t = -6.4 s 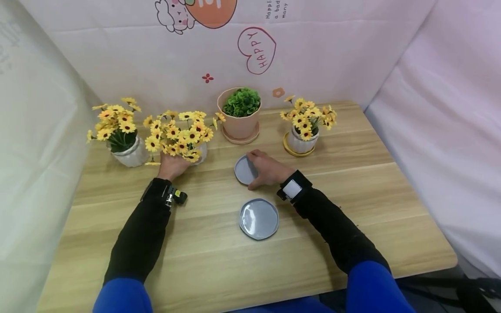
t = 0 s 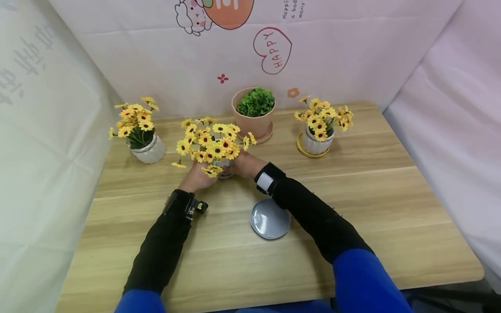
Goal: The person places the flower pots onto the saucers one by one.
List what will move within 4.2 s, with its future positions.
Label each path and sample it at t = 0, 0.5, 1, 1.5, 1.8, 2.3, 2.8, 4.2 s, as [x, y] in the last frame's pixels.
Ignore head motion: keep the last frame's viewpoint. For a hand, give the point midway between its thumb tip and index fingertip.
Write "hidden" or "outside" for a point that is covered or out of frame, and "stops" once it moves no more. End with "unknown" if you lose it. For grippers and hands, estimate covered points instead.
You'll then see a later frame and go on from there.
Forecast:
white pot with wide spray of yellow daisies: [217, 150] [213, 141] [210, 132] [209, 126] [209, 124] stops
small gray saucer: hidden [222, 162] [219, 154] [217, 148] [218, 145] [218, 142] stops
left hand: [228, 162] [223, 154] [217, 146] [215, 138] [215, 136] [215, 135] [216, 130] [145, 158]

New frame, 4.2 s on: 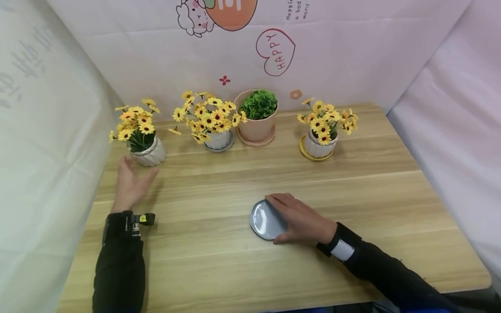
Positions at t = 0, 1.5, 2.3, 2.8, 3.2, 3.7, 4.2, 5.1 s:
white pot with yellow daisies and green leaves: [142, 136] [141, 137] [142, 140] [144, 144] [146, 149] [150, 156] [153, 164] [161, 174]
large glossy gray saucer: [269, 219] [246, 193] stops
left hand: [145, 160] [151, 142] [150, 144] [153, 149] [156, 154] [159, 161] [164, 170] [174, 183]
right hand: [274, 220] [251, 193] stops

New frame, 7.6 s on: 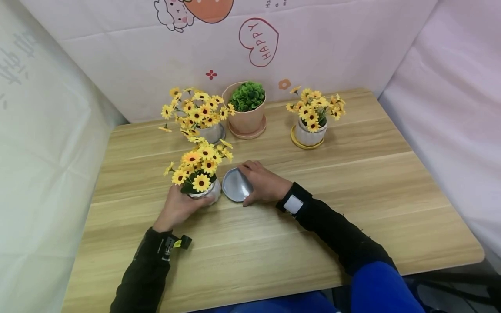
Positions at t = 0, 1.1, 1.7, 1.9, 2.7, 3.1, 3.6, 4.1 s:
white pot with yellow daisies and green leaves: [200, 174] [238, 164] [245, 168] [244, 168] [240, 169] [234, 169] [221, 172] [201, 175]
large glossy gray saucer: [238, 184] [247, 188] [245, 189] [245, 189] [242, 191] [238, 192] [226, 193] [208, 197]
left hand: [211, 183] [246, 176] [251, 177] unknown
right hand: [244, 184] [249, 181] [246, 186] [245, 186] [245, 189] [244, 192] [232, 192] [217, 195]

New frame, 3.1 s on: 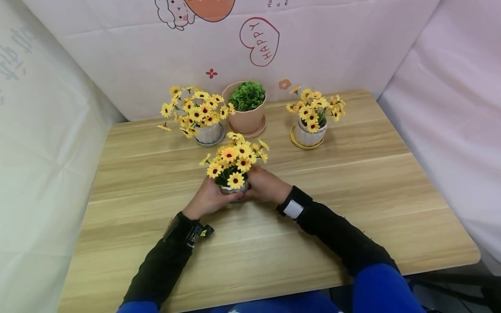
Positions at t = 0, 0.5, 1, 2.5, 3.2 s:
white pot with yellow daisies and green leaves: [234, 169] [220, 171] [200, 174] [163, 165] [157, 155]
large glossy gray saucer: [237, 191] [225, 193] [207, 196] [176, 188] [170, 178]
left hand: [243, 179] [229, 181] [210, 184] [174, 176] [173, 165]
right hand: [243, 192] [232, 191] [216, 194] [185, 184] [179, 174]

